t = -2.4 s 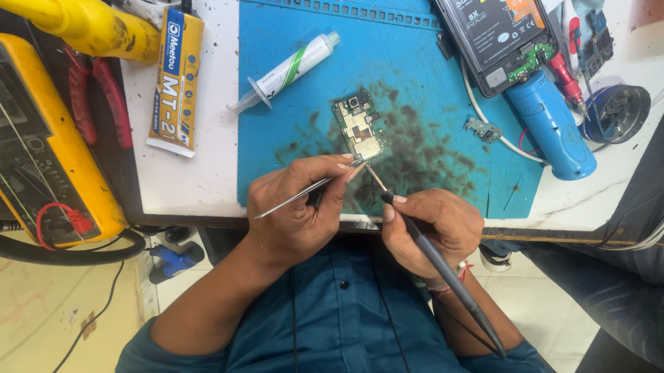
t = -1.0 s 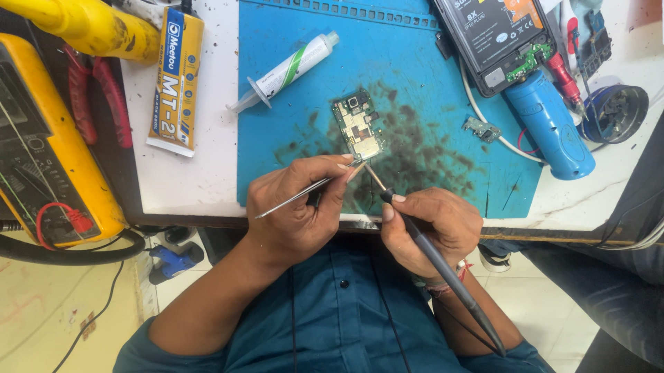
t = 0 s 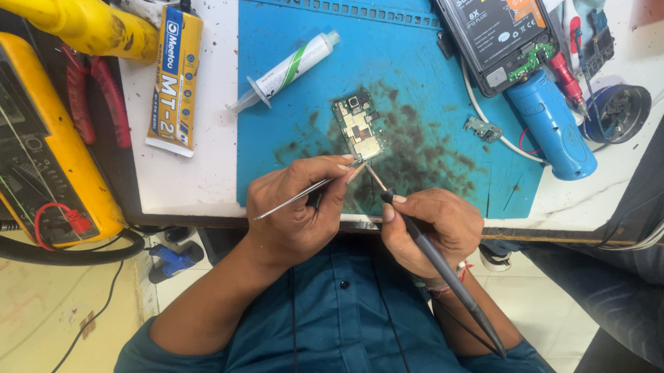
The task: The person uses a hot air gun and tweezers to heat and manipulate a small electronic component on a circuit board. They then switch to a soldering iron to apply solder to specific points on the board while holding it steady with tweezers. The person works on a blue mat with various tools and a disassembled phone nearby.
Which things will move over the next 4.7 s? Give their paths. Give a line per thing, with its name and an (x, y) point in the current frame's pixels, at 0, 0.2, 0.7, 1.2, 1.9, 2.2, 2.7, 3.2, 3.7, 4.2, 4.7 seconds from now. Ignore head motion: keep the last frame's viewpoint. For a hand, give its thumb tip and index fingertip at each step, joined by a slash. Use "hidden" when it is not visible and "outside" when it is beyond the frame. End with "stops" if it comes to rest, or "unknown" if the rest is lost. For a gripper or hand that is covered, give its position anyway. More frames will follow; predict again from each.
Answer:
metal tweezers: (306, 192) (305, 193) (307, 192) (306, 193) (250, 208) (105, 289) (94, 307) (129, 259) (310, 229) (487, 207) (313, 283)
grey soldering iron: (434, 256) (433, 256) (433, 256) (435, 258) (416, 252) outside hidden hidden hidden hidden hidden
black and yellow hot air gun: hidden hidden hidden hidden outside outside outside outside outside outside (185, 206)
left hand: (352, 173)/(338, 165) (352, 173)/(338, 165) (353, 174)/(338, 166) (352, 173)/(338, 165) (307, 192)/(284, 180) (162, 265)/(144, 250) (141, 294)/(134, 269) (176, 264)/(165, 239) (300, 262)/(284, 245) outside (167, 264)/(107, 250)
right hand: (389, 204)/(401, 200) (389, 204)/(402, 200) (389, 204)/(402, 199) (391, 203)/(405, 200) (365, 210)/(387, 198) (101, 44)/(121, 8) outside unknown

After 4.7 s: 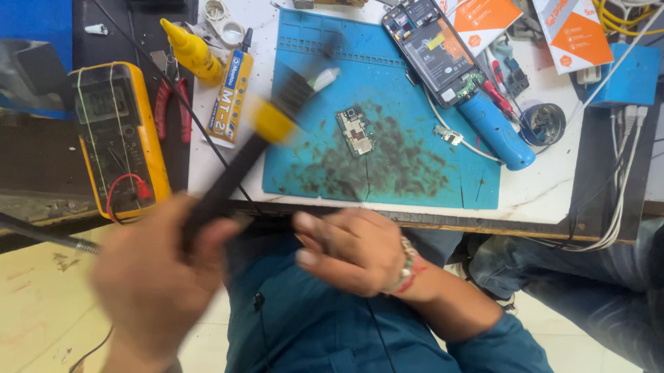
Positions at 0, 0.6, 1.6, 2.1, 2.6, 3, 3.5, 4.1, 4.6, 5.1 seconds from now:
metal tweezers: (324, 238) (289, 208) (418, 137) (418, 198) (412, 200) stops
black and yellow hot air gun: (244, 163) (276, 200) (243, 134) (290, 66) (282, 76) (280, 76) (278, 79) (280, 79) (282, 77) (287, 80)
left hand: (217, 220)/(179, 204) (248, 266)/(221, 188) (274, 121)/(265, 131) (339, 55)/(329, 81) (327, 66)/(315, 91) (333, 71)/(321, 89) (331, 67)/(321, 85) (331, 69)/(323, 87) (326, 71)/(322, 88) (331, 68)/(326, 83)
right hand: (316, 242)/(310, 239) (298, 235)/(288, 223) (390, 132)/(404, 108) (400, 190)/(408, 172) (392, 189)/(398, 177) (390, 187)/(397, 177) (390, 188)/(395, 176) (390, 188)/(396, 177) (392, 188)/(396, 176) (388, 183)/(391, 173)

